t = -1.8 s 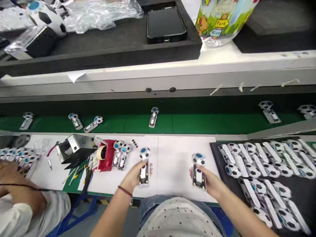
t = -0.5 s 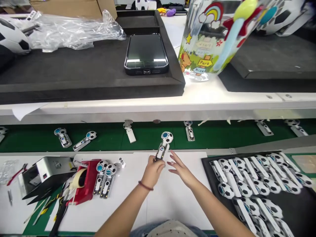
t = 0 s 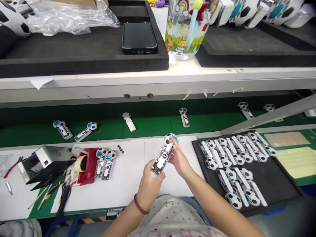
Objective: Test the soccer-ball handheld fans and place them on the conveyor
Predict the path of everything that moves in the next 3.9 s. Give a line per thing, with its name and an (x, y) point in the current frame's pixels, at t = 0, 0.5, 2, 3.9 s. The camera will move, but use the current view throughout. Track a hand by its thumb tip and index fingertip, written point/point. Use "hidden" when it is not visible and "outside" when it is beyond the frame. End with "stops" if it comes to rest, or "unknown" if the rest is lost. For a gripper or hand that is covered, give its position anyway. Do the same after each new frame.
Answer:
soccer-ball handheld fan: (164, 155) (165, 181) (162, 179) (207, 160)
left hand: (161, 178)/(165, 176) (172, 194)/(170, 179) (170, 201)/(165, 177) (166, 185)/(167, 177)
right hand: (173, 145)/(170, 138) (166, 174)/(159, 163) (163, 172)/(163, 154) (197, 158)/(193, 160)

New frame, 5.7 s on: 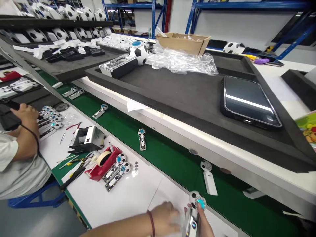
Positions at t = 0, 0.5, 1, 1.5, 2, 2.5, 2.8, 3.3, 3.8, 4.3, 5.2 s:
soccer-ball handheld fan: (194, 214) (206, 235) outside hidden hidden hidden hidden hidden hidden hidden hidden
soccer-ball handheld fan: (142, 139) (146, 138) (176, 194) hidden outside hidden hidden hidden hidden hidden hidden

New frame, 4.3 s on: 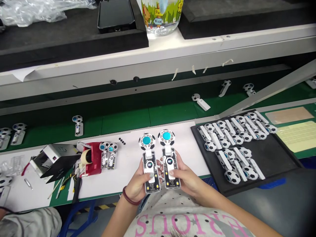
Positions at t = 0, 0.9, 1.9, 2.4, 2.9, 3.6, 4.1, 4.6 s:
soccer-ball handheld fan: (170, 159) (167, 162) hidden hidden (181, 152) (173, 99) stops
soccer-ball handheld fan: (150, 163) (148, 165) hidden hidden (141, 156) (129, 117) stops
soccer-ball handheld fan: (78, 126) (78, 126) (78, 126) (78, 126) (78, 126) (78, 126) (101, 104) (98, 102)

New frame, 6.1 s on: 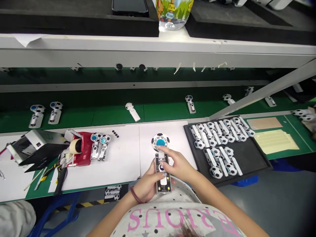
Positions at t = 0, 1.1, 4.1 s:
soccer-ball handheld fan: (162, 163) (171, 163) (160, 132)
left hand: (168, 174)/(164, 162) (175, 177)/(169, 160) (136, 174)/(136, 183)
right hand: (163, 163)/(155, 148) (169, 160)/(163, 143) (161, 130)/(160, 133)

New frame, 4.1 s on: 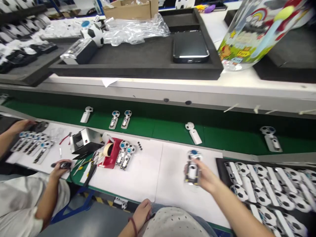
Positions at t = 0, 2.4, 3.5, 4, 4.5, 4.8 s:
soccer-ball handheld fan: (193, 167) (189, 128) stops
soccer-ball handheld fan: (126, 119) (126, 119) (148, 118) (149, 116) (157, 115) hidden
soccer-ball handheld fan: (115, 119) (115, 119) (115, 119) (140, 117) (150, 116) (165, 151)
left hand: (154, 200)/(152, 212) (145, 195)/(145, 197) (153, 133)/(151, 128) (151, 129)/(148, 127) (158, 134)/(155, 133) (173, 176)/(173, 162)
right hand: (191, 161)/(190, 165) (196, 212)/(194, 212) unknown

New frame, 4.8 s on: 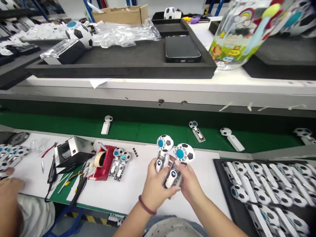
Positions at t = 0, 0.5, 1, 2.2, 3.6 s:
soccer-ball handheld fan: (178, 166) (193, 234) outside outside outside
soccer-ball handheld fan: (162, 155) (163, 214) (150, 222) (153, 222) (158, 232)
left hand: (172, 182)/(170, 167) (158, 215)/(167, 184) (139, 189)/(155, 200) (159, 236)/(153, 195) outside/(157, 198)
right hand: (176, 160)/(172, 154) (185, 217)/(174, 199) (206, 208)/(185, 204) outside/(185, 201) outside/(188, 207)

